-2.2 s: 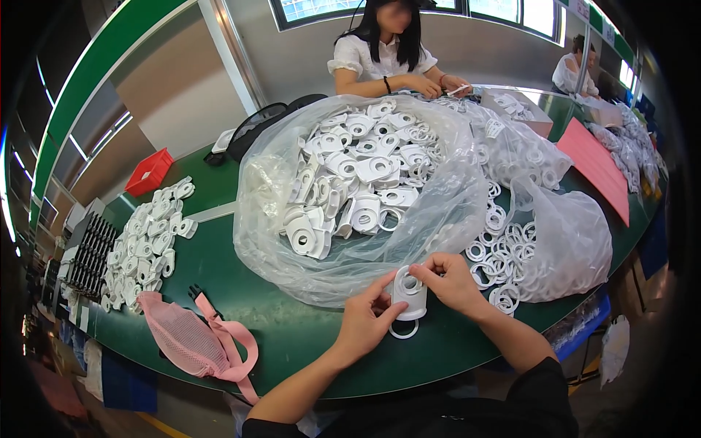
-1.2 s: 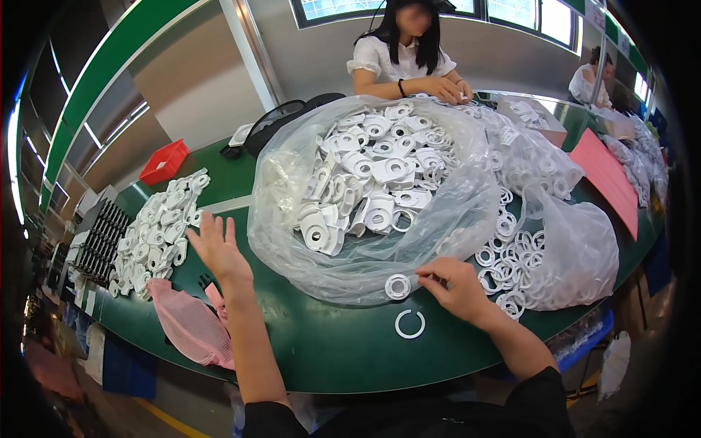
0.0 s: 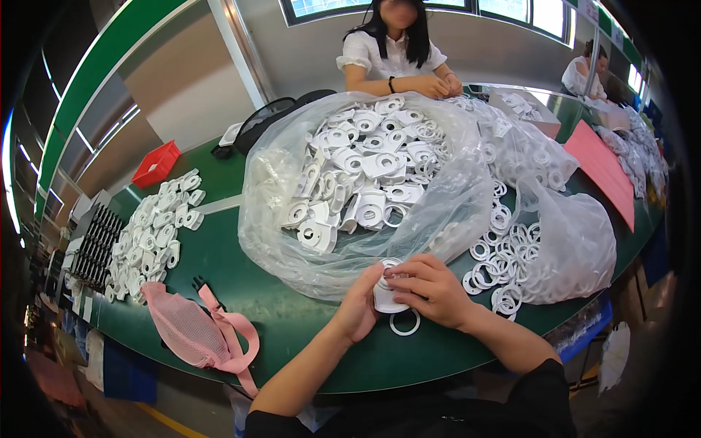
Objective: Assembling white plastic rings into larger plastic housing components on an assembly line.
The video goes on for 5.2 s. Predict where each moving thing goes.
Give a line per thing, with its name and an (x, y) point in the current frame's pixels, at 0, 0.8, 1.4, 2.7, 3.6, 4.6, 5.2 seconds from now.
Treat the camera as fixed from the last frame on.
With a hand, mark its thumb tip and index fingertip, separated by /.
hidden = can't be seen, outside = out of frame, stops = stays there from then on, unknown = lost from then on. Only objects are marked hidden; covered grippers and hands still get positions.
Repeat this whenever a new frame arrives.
white plastic housing: (389, 291) (407, 295) (375, 270) (407, 299) (409, 279) (404, 279) (399, 282)
white split ring: (404, 322) (404, 322) (405, 323) (414, 288) (402, 273) stops
white round insert ring: (390, 274) (380, 264) (374, 257) (414, 288) (402, 275) stops
left hand: (377, 267)/(394, 266) (378, 269)/(411, 261) (346, 254)/(373, 241) (413, 304)/(414, 274) (398, 283)/(403, 278) (408, 291)/(395, 270) (399, 295)/(393, 264)
right hand: (403, 298)/(396, 283) (409, 286)/(407, 269) (403, 317)/(402, 306) (418, 275)/(412, 269) (418, 265)/(411, 266) (416, 264)/(417, 271) (414, 277)/(408, 268)

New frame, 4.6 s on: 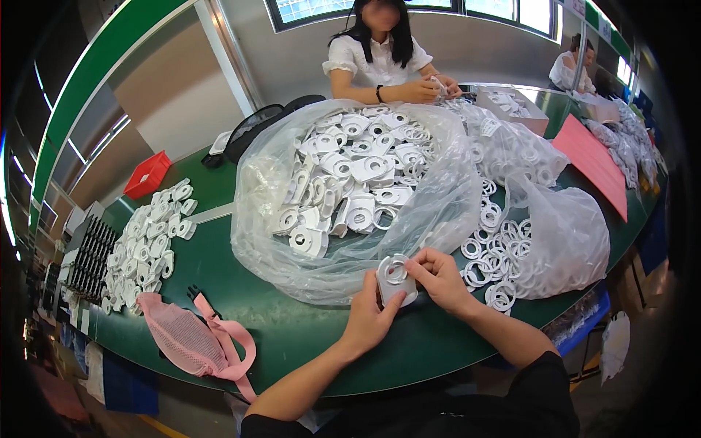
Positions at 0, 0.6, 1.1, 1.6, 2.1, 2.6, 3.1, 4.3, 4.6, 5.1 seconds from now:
white plastic housing: hidden hidden hidden (335, 206) (391, 284) (388, 288) (392, 293) (399, 288) stops
white split ring: hidden hidden hidden hidden hidden hidden hidden (462, 246) (407, 272) (404, 278)
left hand: (402, 292)/(387, 272) (393, 296)/(386, 266) (223, 219)/(191, 228) (341, 227)/(339, 201) (396, 282)/(386, 263) (377, 278)/(397, 271) (393, 283)/(404, 281) (404, 300)/(404, 275) stops
right hand: (408, 265)/(409, 271) (407, 278)/(401, 269) (405, 280)/(401, 268) (407, 280)/(403, 273) (403, 282)/(406, 258) (409, 274)/(407, 262) (450, 251)/(451, 243) (473, 234)/(465, 229) (421, 265)/(417, 266) (414, 273)/(414, 269)

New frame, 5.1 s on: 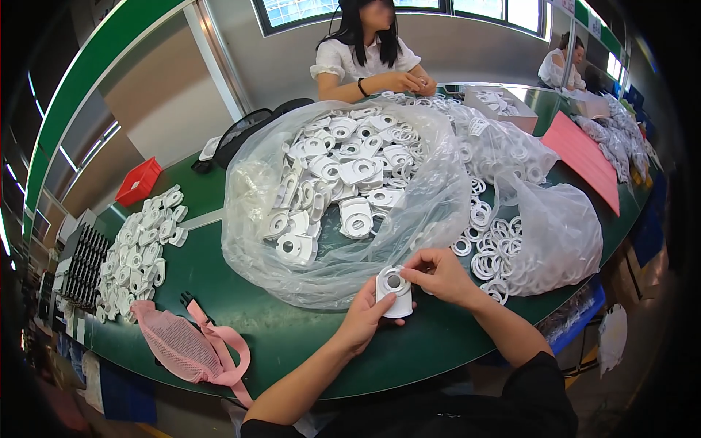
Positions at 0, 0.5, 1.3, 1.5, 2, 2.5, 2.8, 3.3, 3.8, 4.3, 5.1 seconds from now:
white plastic housing: (393, 292) (394, 298) (400, 278) (402, 289) (403, 297) (398, 295) (397, 281) (376, 282) hidden hidden hidden
white plastic housing: (295, 249) (295, 249) (295, 249) (295, 249) (295, 249) (295, 249) (295, 249) (295, 249) (295, 249) (303, 239) (381, 280)
white round insert ring: (393, 280) (400, 290) (392, 271) (394, 288) (399, 297) (389, 288) (397, 272) (383, 271) hidden hidden hidden
white split ring: (395, 279) (401, 287) (391, 269) (393, 287) (399, 297) (389, 287) (397, 270) (383, 269) hidden hidden hidden
left hand: (398, 299)/(398, 275) (399, 299)/(399, 282) (384, 285)/(384, 270) (380, 282)/(393, 282) (389, 291)/(387, 296) (385, 284)/(383, 282) (396, 296)/(388, 277) (361, 279)/(362, 260) (287, 240)/(269, 222) (322, 259)/(278, 221) (366, 276)/(387, 266)
right hand: (405, 274)/(405, 270) (403, 277)/(397, 273) (407, 263)/(399, 262) (404, 274)/(397, 270) (401, 287)/(396, 282) (398, 278)/(397, 277) (404, 265)/(409, 268) (414, 269)/(406, 261) (436, 247)/(435, 240) (451, 277)/(452, 261) (444, 276)/(443, 269)

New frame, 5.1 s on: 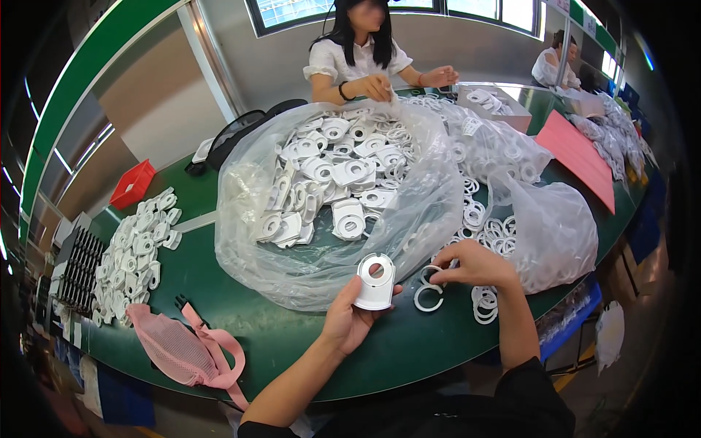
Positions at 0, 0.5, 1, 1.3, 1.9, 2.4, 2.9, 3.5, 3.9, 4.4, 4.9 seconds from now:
white plastic housing: (375, 281) (389, 289) (390, 294) (379, 291) (387, 288) (384, 286) (379, 291) (378, 289) (387, 290) stops
white round insert ring: hidden (445, 262) (388, 282) (379, 278) (386, 277) (384, 274) (380, 279) (380, 276) (387, 276) (389, 278) (387, 282)
white split ring: (432, 276) (436, 286) (441, 285) (444, 284) (392, 274) (385, 272) (381, 276) (381, 274) (389, 275) (393, 276) (390, 281)
left hand: (360, 278)/(380, 267) (387, 293)/(389, 272) (383, 287)/(392, 275) (375, 284)/(383, 276) (388, 298)/(385, 274) (383, 291)/(383, 272) (380, 290)/(382, 275) (385, 291)/(382, 273) (384, 290)/(388, 272) (385, 290)/(391, 272) (389, 296)/(388, 275)
right hand: (438, 277)/(437, 269) (446, 271)/(452, 252) (407, 295)/(406, 285) (439, 272)/(437, 264) (406, 275)/(406, 268) (403, 294)/(397, 287) (399, 294)/(395, 288) (397, 292)/(390, 285) (400, 276)/(396, 262) (401, 271)/(399, 264) (399, 277)/(395, 269)

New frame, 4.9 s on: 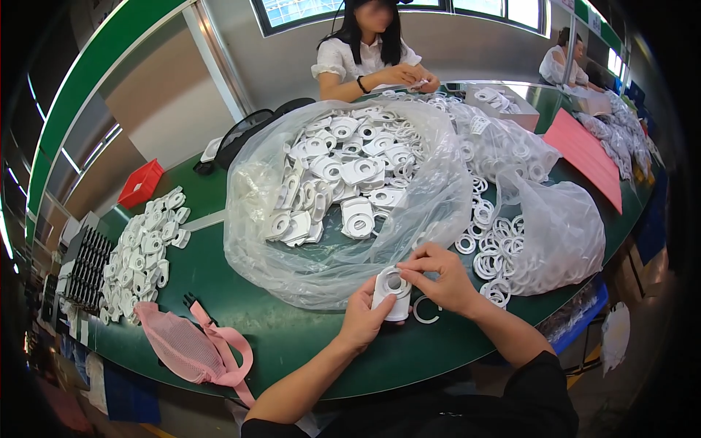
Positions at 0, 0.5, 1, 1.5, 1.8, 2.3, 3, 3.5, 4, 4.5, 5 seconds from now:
white round insert ring: (394, 281) (405, 289) (400, 293) (396, 295) (395, 298) (386, 276) (390, 279) (394, 282) (394, 282) (395, 272) (401, 276)
white split ring: (398, 280) (406, 288) (400, 292) (396, 294) (395, 298) (386, 274) (390, 276) (394, 280) (394, 280) (395, 271) (401, 275)
left hand: (397, 295)/(396, 274) (399, 296)/(399, 284) (388, 291)/(386, 296) (381, 284)/(394, 287) (386, 288)/(386, 296) (399, 294)/(385, 272) (402, 301)/(386, 265) (401, 304)/(384, 263) (400, 305)/(389, 261) (398, 297)/(386, 268) (400, 299)/(393, 274)
right hand: (407, 277)/(403, 268) (408, 280)/(404, 277) (399, 280)/(401, 279) (405, 275)/(402, 273) (401, 284)/(400, 280) (398, 277)/(400, 278) (400, 280)/(410, 278) (399, 293)/(419, 283) (401, 280)/(411, 285) (405, 277)/(404, 273) (398, 284)/(408, 276)

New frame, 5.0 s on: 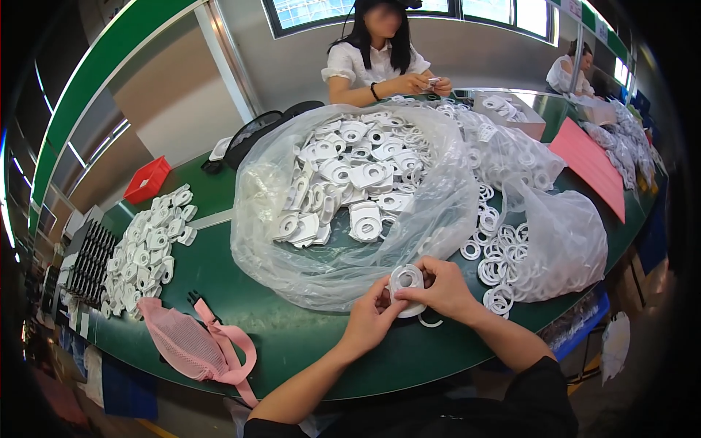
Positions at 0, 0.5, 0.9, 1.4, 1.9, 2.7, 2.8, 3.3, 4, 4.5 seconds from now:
white plastic housing: (407, 290) (411, 292) (403, 287) (405, 289) (407, 290) (401, 289) (398, 286) (381, 293) (377, 298) (359, 285)
white round insert ring: (406, 279) (409, 280) (399, 275) (403, 278) (409, 280) (398, 282) (396, 282) (389, 283) (387, 291) (402, 316)
white split ring: (406, 278) (409, 279) (399, 274) (403, 277) (409, 279) (404, 282) (401, 278) (390, 281) (388, 288) (415, 288)
left hand: (405, 302)/(399, 277) (409, 305)/(400, 273) (403, 299)/(396, 274) (403, 302)/(395, 272) (402, 304)/(397, 271) (397, 291)/(395, 265) (392, 288)/(390, 264) (373, 274)/(398, 286) (370, 272)/(391, 290) (350, 265)/(371, 275)
right hand: (403, 287)/(413, 279) (405, 279)/(413, 277) (413, 276)/(409, 265) (405, 283)/(413, 272) (405, 284)/(413, 273) (410, 279)/(408, 277) (411, 280)/(409, 274) (404, 288)/(406, 282) (403, 292)/(402, 287) (425, 282)/(420, 276)

